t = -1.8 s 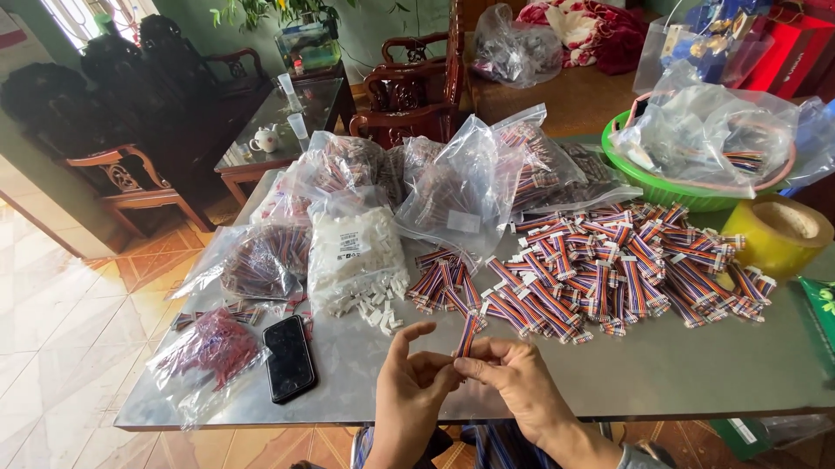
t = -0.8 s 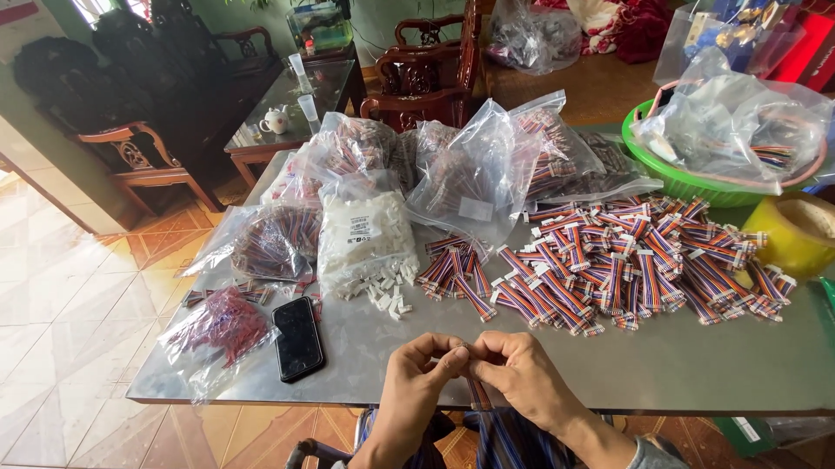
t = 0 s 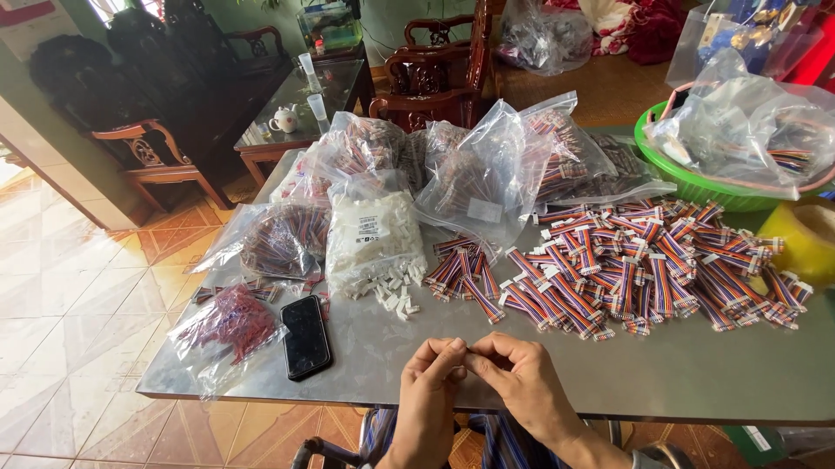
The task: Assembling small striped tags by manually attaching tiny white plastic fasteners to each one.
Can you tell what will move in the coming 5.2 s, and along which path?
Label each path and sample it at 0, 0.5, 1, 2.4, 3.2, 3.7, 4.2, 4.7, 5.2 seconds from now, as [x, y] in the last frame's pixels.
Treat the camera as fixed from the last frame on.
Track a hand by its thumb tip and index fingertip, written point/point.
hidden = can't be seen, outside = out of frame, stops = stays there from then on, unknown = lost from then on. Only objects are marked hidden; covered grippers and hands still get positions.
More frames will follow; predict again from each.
striped ribbon cable: [472, 357] [487, 346] [490, 343] [490, 355] [496, 359] [489, 356] [483, 357] stops
small white plastic connector: hidden [403, 309] [432, 316] [469, 352] [470, 353] [471, 355] [467, 352] [474, 343] [481, 335]
left hand: [460, 343]/[454, 357] [419, 314]/[415, 301] [436, 315]/[443, 315] [465, 358]/[474, 344] [465, 355]/[475, 347] [467, 356]/[473, 346] [462, 346]/[471, 355] [470, 353]/[472, 366] [462, 343]/[465, 363]
right hand: [463, 358]/[460, 363] [479, 343]/[479, 355] [481, 342]/[483, 356] [484, 356]/[489, 374] [476, 365]/[489, 376] [475, 359]/[484, 370] [467, 360]/[470, 368] stops

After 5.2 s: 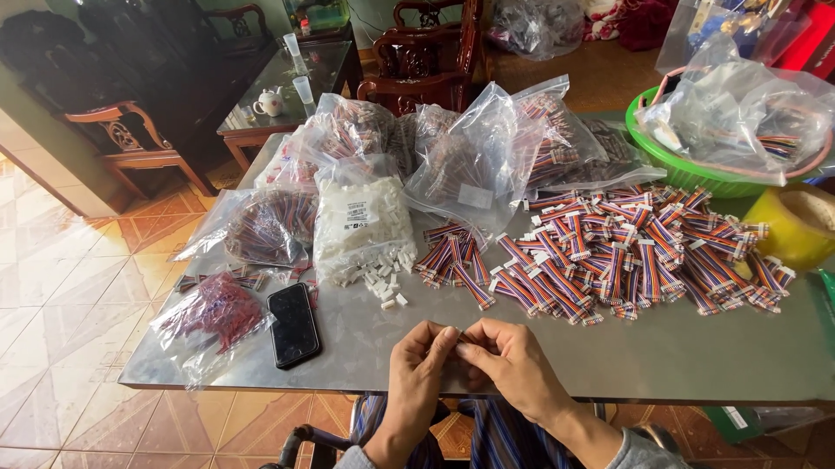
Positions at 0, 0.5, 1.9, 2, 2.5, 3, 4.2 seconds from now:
striped ribbon cable: [472, 343] [493, 322] hidden hidden hidden hidden hidden
striped ribbon cable: hidden hidden [477, 329] [476, 339] [467, 372] [469, 347] [482, 329]
left hand: [453, 329]/[456, 349] [471, 320]/[466, 333] [469, 357]/[457, 316] [470, 366]/[456, 326] [469, 338]/[461, 344] [458, 330]/[457, 337] [442, 319]/[455, 306]
right hand: [456, 344]/[458, 357] [480, 329]/[480, 341] [468, 332]/[468, 330] [469, 333]/[472, 330] [453, 356]/[454, 361] [455, 345]/[454, 355] [475, 331]/[468, 336]

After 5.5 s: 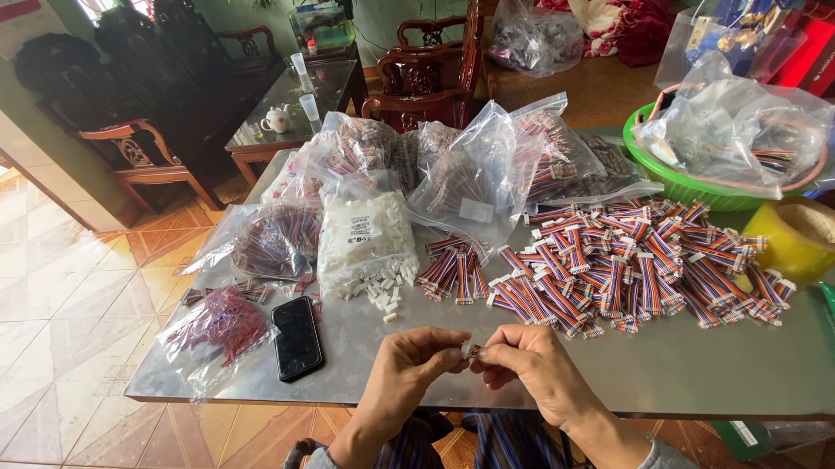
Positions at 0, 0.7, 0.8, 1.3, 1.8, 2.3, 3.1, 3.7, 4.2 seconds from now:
striped ribbon cable: [483, 353] [481, 351] [481, 354] [483, 354] [476, 356] [472, 355] [518, 304] [514, 303] hidden
striped ribbon cable: hidden hidden hidden hidden hidden hidden hidden [441, 267] [468, 316]
small white plastic connector: [466, 349] [463, 351] [462, 352] [462, 350] [457, 350] [475, 329] [500, 300] hidden hidden
left hand: [461, 352]/[470, 339] [459, 358]/[467, 345] [458, 359]/[467, 346] [456, 353]/[466, 342] [452, 341]/[461, 355] [460, 346]/[463, 365] [474, 326]/[464, 308] [445, 291]/[452, 298] [466, 349]/[448, 344]
right hand: [479, 353]/[480, 366] [472, 355]/[471, 364] [467, 355]/[473, 367] [467, 361]/[473, 367] [460, 363]/[466, 371] [462, 354]/[464, 369] [507, 310]/[514, 303] [510, 329]/[511, 303] [460, 343]/[456, 349]

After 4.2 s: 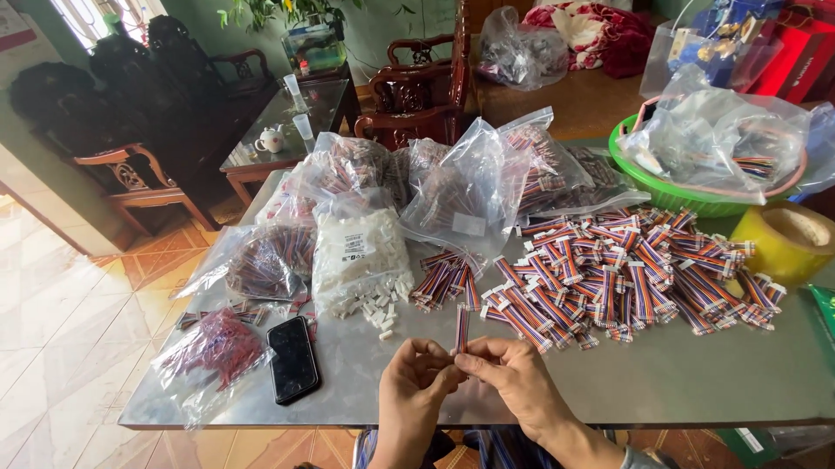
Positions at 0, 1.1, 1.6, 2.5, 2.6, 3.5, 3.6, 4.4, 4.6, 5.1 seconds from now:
striped ribbon cable: [462, 332] [470, 407] [455, 373] [474, 360] [475, 359] [473, 364] stops
small white plastic connector: hidden hidden hidden hidden [432, 357] [450, 359] [449, 359] [456, 371] stops
left hand: [462, 365]/[443, 361] [458, 372]/[457, 379] [441, 360]/[442, 373] [413, 351]/[419, 348] [441, 366]/[439, 347] [444, 354]/[455, 345] [445, 355]/[456, 345] [450, 373]/[460, 358] stops
right hand: [455, 360]/[451, 366] [448, 387]/[468, 404] [444, 376]/[443, 379] [468, 360]/[477, 377] [469, 359]/[478, 376] [464, 368]/[462, 379] [464, 368]/[464, 379] [468, 375]/[473, 390] [468, 377]/[474, 388] [465, 374]/[465, 382]

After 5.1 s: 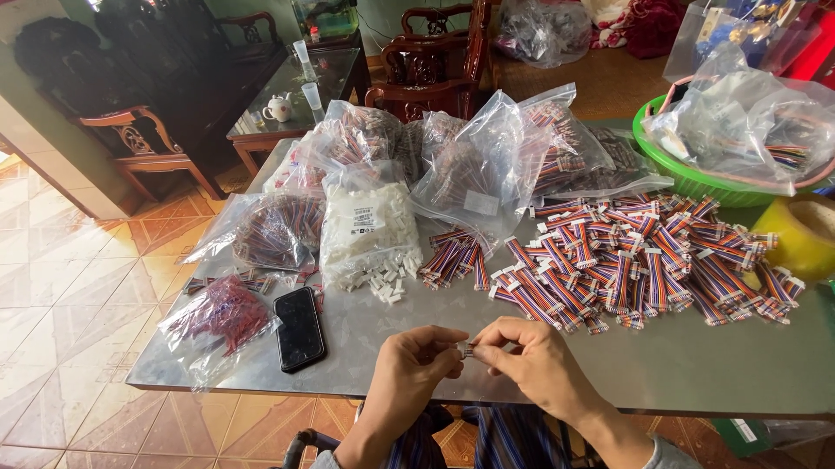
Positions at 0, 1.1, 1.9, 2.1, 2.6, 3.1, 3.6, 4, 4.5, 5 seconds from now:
striped ribbon cable: [483, 348] [483, 352] [477, 352] [473, 351] [476, 349] [520, 298] [519, 288] [517, 287] hidden hidden
striped ribbon cable: hidden hidden hidden hidden hidden hidden hidden [452, 257] [482, 312] [474, 362]
small white plastic connector: [463, 349] [465, 348] [461, 347] [469, 336] [488, 311] [505, 289] [487, 278] [486, 279] hidden hidden
left hand: [458, 352]/[469, 340] [462, 349]/[471, 338] [457, 340]/[462, 355] [459, 342]/[465, 355] [454, 336]/[457, 356] [477, 324]/[478, 287] [466, 292]/[466, 296] [453, 277]/[458, 279] [482, 340]/[464, 304] [469, 350]/[466, 334]
right hand: [474, 350]/[473, 359] [470, 357]/[476, 366] [465, 350]/[465, 362] [464, 351]/[464, 364] [461, 355]/[465, 368] [505, 308]/[512, 309] [539, 306]/[534, 283] [538, 305]/[537, 286] [472, 338]/[468, 337] [464, 352]/[466, 355]

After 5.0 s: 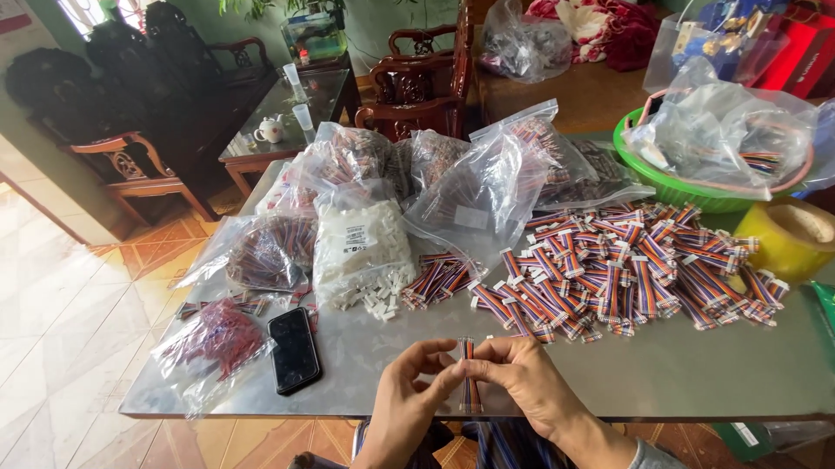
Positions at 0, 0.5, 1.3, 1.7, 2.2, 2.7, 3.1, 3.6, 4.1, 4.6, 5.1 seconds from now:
striped ribbon cable: [468, 377] [472, 395] [466, 362] [477, 347] [476, 345] [482, 347] [480, 353] [480, 356] stops
small white plastic connector: hidden hidden hidden [386, 315] [416, 327] [452, 343] [454, 347] [459, 353] stops
left hand: [462, 364]/[459, 348] [466, 365]/[459, 365] [451, 349]/[444, 358] [406, 326]/[389, 313] [431, 343]/[428, 340] [443, 344]/[447, 341] [445, 343]/[456, 331] [452, 348]/[464, 338] [456, 364]/[467, 350] [459, 359]/[465, 350] [452, 360]/[465, 349]
right hand: [458, 366]/[460, 370] [454, 378]/[455, 382] [456, 361]/[456, 372] [474, 350]/[472, 358] [472, 346]/[468, 354] [473, 349]/[469, 358] [468, 354]/[464, 361] [471, 356]/[478, 374] [473, 359]/[482, 376] [472, 359]/[478, 376] [469, 369]/[477, 380]

